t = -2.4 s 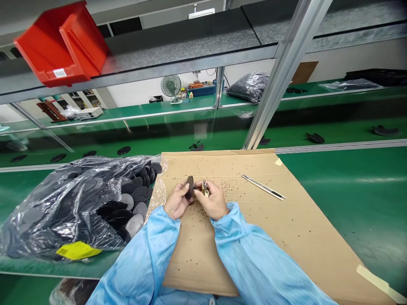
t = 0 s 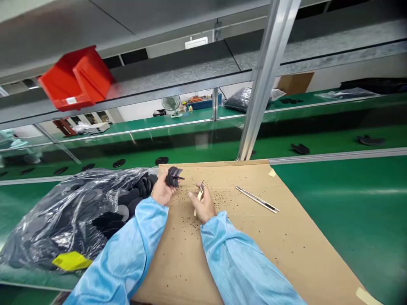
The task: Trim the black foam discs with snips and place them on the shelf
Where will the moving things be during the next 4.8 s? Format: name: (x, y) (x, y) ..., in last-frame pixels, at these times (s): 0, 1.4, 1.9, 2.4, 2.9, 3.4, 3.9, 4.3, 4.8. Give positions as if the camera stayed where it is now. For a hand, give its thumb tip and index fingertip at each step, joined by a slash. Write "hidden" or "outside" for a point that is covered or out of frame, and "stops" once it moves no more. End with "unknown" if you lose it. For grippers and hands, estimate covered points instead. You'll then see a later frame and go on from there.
metal snips with cream handles: (200, 195) (192, 200) (190, 202) (190, 202) (190, 202) (190, 203) (191, 203) (195, 200) (182, 210)
black curved piece with tab: (173, 177) (165, 196) (166, 196) (167, 197) (166, 197) (163, 196) (164, 196) (166, 195) (163, 204)
left hand: (169, 169)/(175, 172) (172, 194)/(171, 193) (171, 194)/(171, 194) (172, 195)/(171, 196) (172, 195)/(170, 196) (171, 194)/(170, 195) (171, 194)/(170, 195) (172, 194)/(169, 189) (172, 194)/(173, 193)
right hand: (191, 193)/(196, 185) (189, 203)/(187, 195) (191, 203)/(188, 198) (192, 204)/(187, 197) (193, 204)/(188, 198) (195, 206)/(189, 201) (193, 205)/(187, 202) (192, 203)/(190, 196) (185, 214)/(179, 205)

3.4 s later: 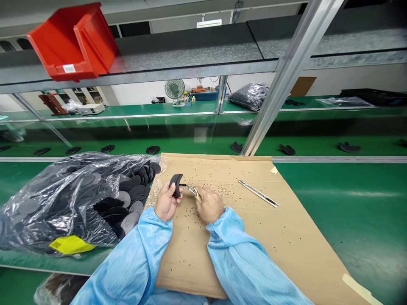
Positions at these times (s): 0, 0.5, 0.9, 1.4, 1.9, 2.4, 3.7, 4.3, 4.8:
metal snips with cream handles: (195, 193) (195, 193) (200, 190) (187, 200) (186, 201) (185, 202) (120, 200) (203, 180) (205, 188)
black curved piece with tab: (176, 185) (176, 185) (178, 184) (174, 192) (175, 193) (175, 194) hidden (177, 183) (187, 192)
black foam disc: hidden hidden hidden hidden hidden hidden hidden (187, 175) (183, 189)
right hand: (200, 197)/(193, 191) (198, 196)/(192, 192) (197, 194)/(195, 186) (189, 203)/(184, 194) (189, 205)/(183, 196) (192, 207)/(186, 202) (123, 205)/(118, 205) (191, 180)/(194, 176) (196, 189)/(197, 187)

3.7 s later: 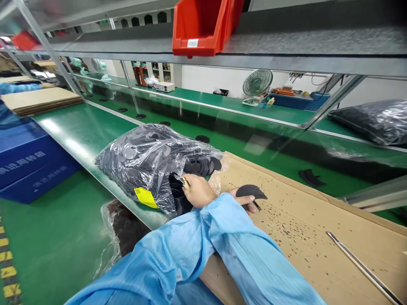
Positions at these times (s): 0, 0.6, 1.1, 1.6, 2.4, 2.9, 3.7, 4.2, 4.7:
metal snips with cream handles: (184, 181) (298, 213) (285, 219) (283, 220) (283, 219) (278, 227) (273, 227) (288, 224) (282, 217)
black curved piece with tab: hidden (246, 195) (258, 212) (258, 212) (256, 213) (258, 211) (257, 213) (256, 209) hidden
black foam disc: hidden (272, 195) (253, 205) (256, 207) (255, 208) (257, 209) (256, 212) (256, 209) hidden
right hand: (187, 187)/(182, 185) (276, 204)/(279, 200) (273, 214)/(271, 212) (270, 214)/(270, 212) (264, 212)/(267, 212) (268, 219)/(267, 216) (265, 221)/(261, 215) (277, 216)/(276, 211) (274, 210)/(275, 208)

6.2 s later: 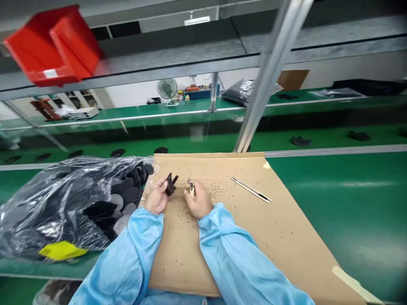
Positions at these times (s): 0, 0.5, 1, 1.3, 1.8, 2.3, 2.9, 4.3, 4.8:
metal snips with cream handles: (192, 188) (186, 193) (186, 194) (185, 194) (187, 194) (184, 198) (181, 199) stops
black curved piece with tab: (170, 184) (160, 188) (161, 189) (162, 189) (163, 189) (170, 192) (170, 183) (163, 189) (165, 192)
right hand: (187, 190)/(187, 182) (186, 196)/(182, 186) (187, 198)/(182, 188) (190, 197)/(182, 189) (188, 197)/(183, 191) (180, 201)/(179, 196) (179, 206)/(172, 188) (184, 205)/(178, 195) (184, 205)/(178, 195)

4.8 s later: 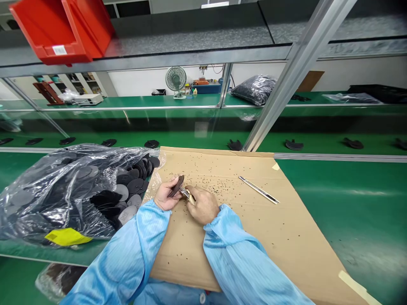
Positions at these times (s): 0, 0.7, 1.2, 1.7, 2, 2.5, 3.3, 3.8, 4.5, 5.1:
metal snips with cream handles: (188, 196) (189, 195) (188, 196) (189, 195) (189, 195) (188, 195) (199, 186) (204, 184) (180, 169) (130, 181)
right hand: (191, 200)/(185, 190) (192, 201)/(186, 192) (191, 202)/(186, 195) (192, 201)/(187, 193) (191, 201)/(187, 192) (192, 200)/(189, 194) (196, 189)/(194, 180) (194, 186)/(195, 180) (176, 175)/(173, 167) (139, 184)/(135, 183)

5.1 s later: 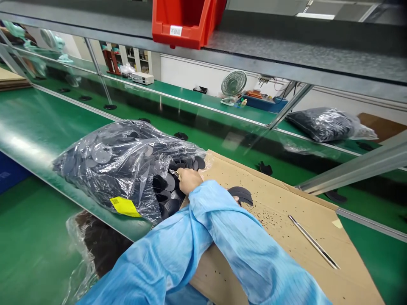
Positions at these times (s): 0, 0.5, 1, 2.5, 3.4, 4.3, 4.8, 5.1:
metal snips with cream handles: (176, 174) (263, 197) (260, 215) (256, 208) (257, 210) (254, 215) (253, 214) (260, 211)
black curved piece with tab: hidden (240, 188) (244, 204) (239, 204) (241, 207) (240, 201) (241, 201) (228, 188)
black foam disc: hidden (232, 188) (238, 197) (237, 198) (238, 201) (240, 200) (240, 200) (228, 188)
right hand: (184, 181)/(179, 177) (247, 192)/(246, 186) (251, 206)/(249, 203) (248, 205)/(246, 203) (248, 206)/(246, 209) (248, 209)/(243, 203) (248, 209)/(243, 205) (254, 205)/(251, 201)

